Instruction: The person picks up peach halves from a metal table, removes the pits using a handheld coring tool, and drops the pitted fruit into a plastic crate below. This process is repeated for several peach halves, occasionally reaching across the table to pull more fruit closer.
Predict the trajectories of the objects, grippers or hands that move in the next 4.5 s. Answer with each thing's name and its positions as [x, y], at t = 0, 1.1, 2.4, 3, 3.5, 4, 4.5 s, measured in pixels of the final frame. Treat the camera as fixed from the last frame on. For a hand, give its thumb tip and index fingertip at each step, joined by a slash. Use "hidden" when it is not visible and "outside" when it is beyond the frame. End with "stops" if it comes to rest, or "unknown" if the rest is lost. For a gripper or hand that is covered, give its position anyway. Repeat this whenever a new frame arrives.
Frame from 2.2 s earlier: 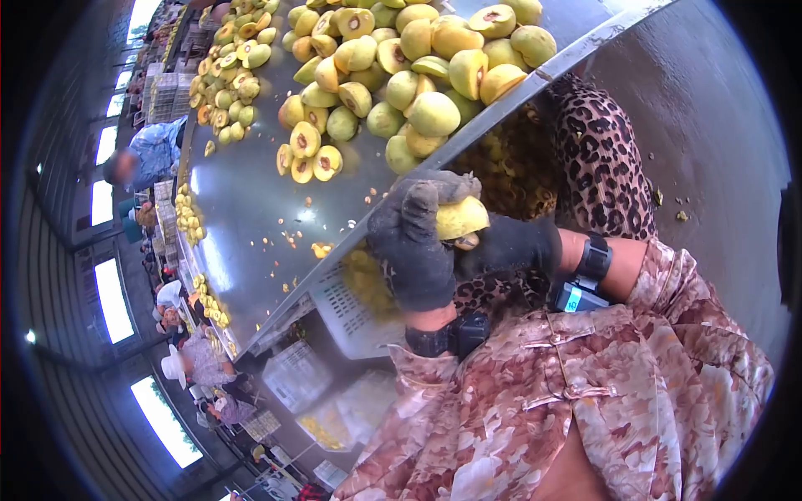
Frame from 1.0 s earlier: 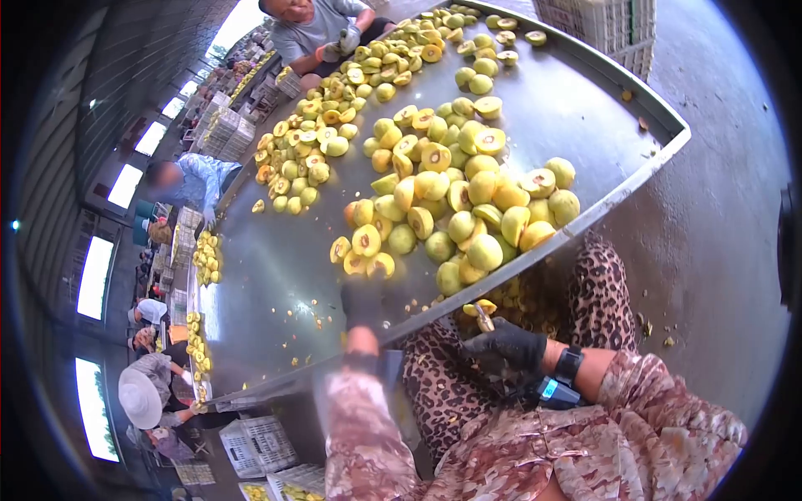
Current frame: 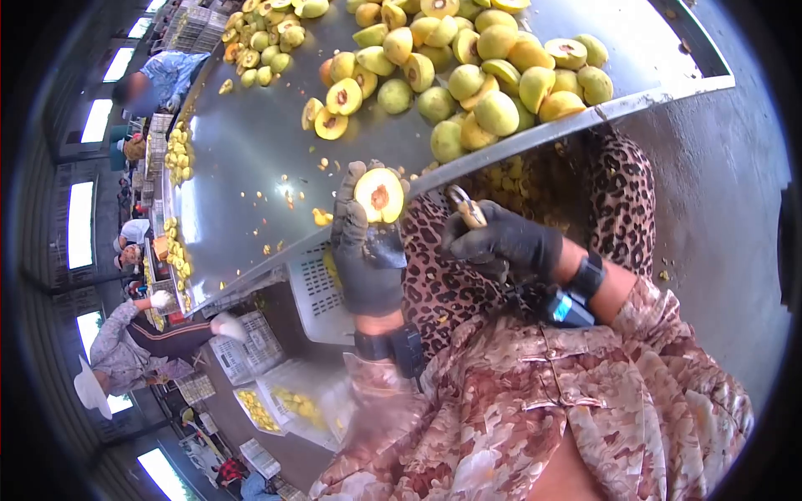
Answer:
wooden-handled coring tool: [467, 209] [450, 226] [478, 204] [468, 207] [467, 215] [488, 259] [488, 202]
yellow peach half: [378, 195] [437, 211] hidden hidden hidden hidden hidden
yellow peach half: [331, 123] [331, 123] [325, 121] [457, 193] [462, 193] [399, 247] hidden
yellow peach half: [343, 96] [343, 96] [343, 96] [343, 96] [343, 96] [343, 96] [341, 119]
left hand: [350, 208]/[358, 172] [401, 204]/[433, 187] [338, 122]/[332, 120] [432, 200]/[436, 169] [412, 181]/[444, 164] [332, 225]/[386, 227] [353, 121]/[340, 113]
right hand: [457, 250]/[455, 252] [431, 236]/[427, 234] [464, 240]/[463, 244] [455, 219]/[451, 215] [446, 226]/[446, 214] [487, 300]/[494, 296] [476, 238]/[474, 243]

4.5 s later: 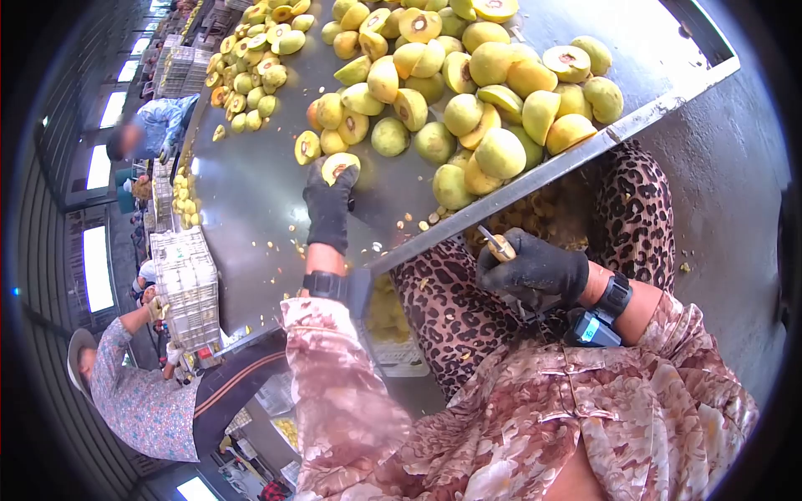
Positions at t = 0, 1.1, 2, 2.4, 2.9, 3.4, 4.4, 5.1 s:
wooden-handled coring tool: [497, 244] [478, 248] [484, 250] [487, 248] [484, 241] [499, 245] [493, 281] [480, 268]
yellow peach half: [340, 168] [476, 250] [488, 249] [497, 244] [486, 240] [470, 261] [478, 285] [472, 290]
left hand: [351, 166]/[337, 157] [411, 239]/[446, 214] [406, 246]/[445, 209] [417, 243]/[452, 204] [420, 225]/[457, 202] [424, 256]/[450, 218] [442, 255]/[485, 255] [483, 292]/[435, 258]
right hand: [489, 283]/[487, 285] [461, 273]/[458, 250] [462, 265]/[458, 254] [468, 263]/[461, 249] [461, 271]/[455, 247] [491, 275]/[488, 257] [506, 294]/[495, 270] [480, 293]/[473, 271]

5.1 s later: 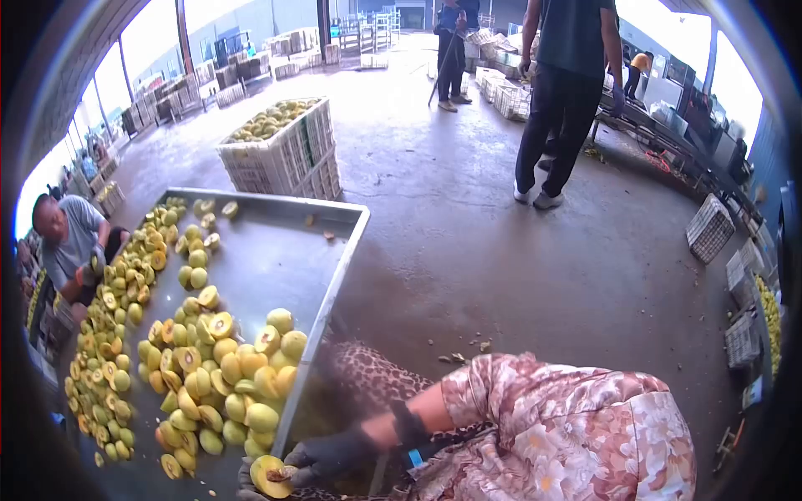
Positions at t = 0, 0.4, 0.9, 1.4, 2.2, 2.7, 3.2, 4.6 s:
wooden-handled coring tool: [286, 473] [274, 476] [293, 483] [308, 485] [300, 472] [281, 463] [274, 459] [290, 462]
yellow peach half: [269, 476] [251, 475] [263, 480] outside hidden hidden hidden hidden
yellow peach half: [186, 460] [186, 460] [186, 460] [186, 460] [202, 473] [255, 466] [258, 458] hidden
left hand: [289, 480]/[249, 475] [242, 474]/[220, 470] [222, 482]/[251, 473] outside [213, 474]/[193, 466] [241, 484]/[240, 459] [247, 467]/[239, 448] [168, 471]/[157, 468]
right hand: [294, 484]/[289, 479] [283, 491]/[253, 477] outside/[281, 496] [318, 497]/[318, 492] [301, 482]/[310, 481] [286, 475]/[285, 475] [280, 471]/[280, 468] [297, 472]/[304, 475]

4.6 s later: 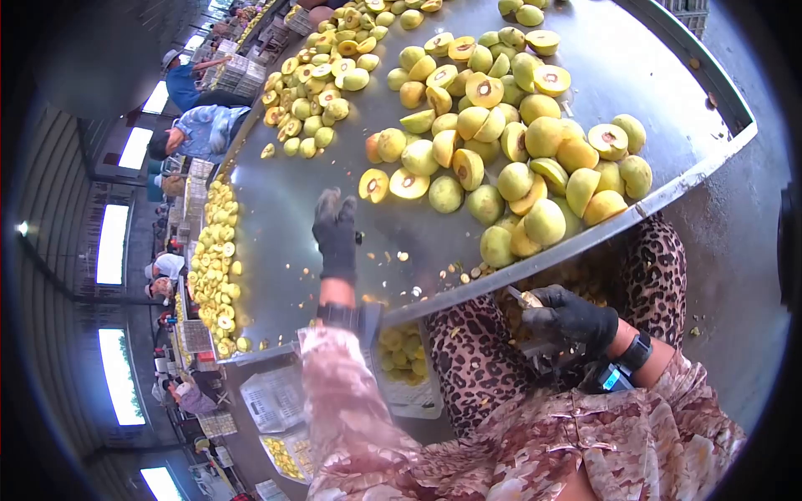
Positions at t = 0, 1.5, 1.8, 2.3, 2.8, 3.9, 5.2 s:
wooden-handled coring tool: [525, 299] [512, 307] [513, 306] [528, 301] [534, 329] [512, 311] [529, 308]
yellow peach half: [373, 185] [494, 296] [493, 297] [515, 289] [523, 311] hidden hidden
yellow peach half: [409, 183] [409, 183] [409, 183] [409, 183] [409, 183] [409, 183] [526, 300]
left hand: [352, 201]/[338, 192] [456, 289]/[490, 263] [455, 293]/[491, 267] [480, 285]/[514, 266] [488, 293]/[524, 292] [380, 203]/[375, 197] [477, 287]/[512, 270]
right hand: [522, 319]/[522, 324] [506, 324]/[507, 279] [503, 326]/[510, 306] [516, 322]/[512, 303] [526, 356]/[508, 331] [515, 320]/[521, 344] [522, 327]/[508, 306]

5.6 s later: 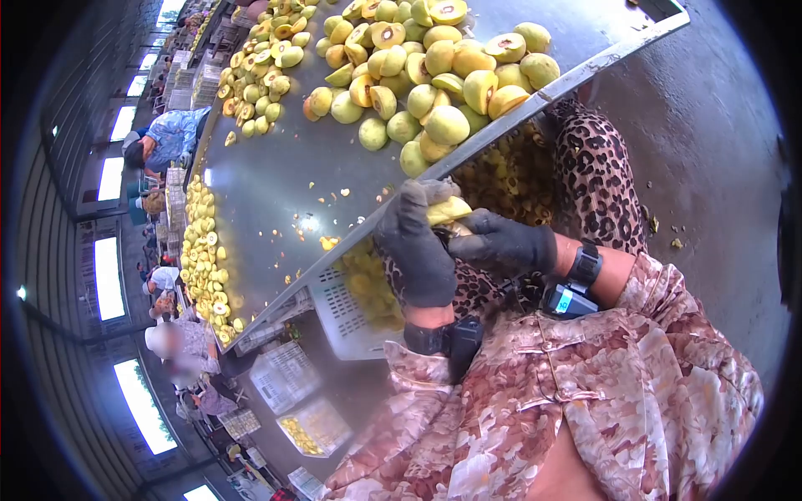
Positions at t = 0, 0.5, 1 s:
wooden-handled coring tool: [459, 229] [453, 231] [453, 186]
yellow peach half: [446, 210] [346, 266] hidden
left hand: [410, 185]/[439, 194] [306, 245]/[327, 239] [374, 145]/[366, 127]
right hand: [449, 251]/[432, 254] [459, 259]/[484, 272] [450, 199]/[464, 228]

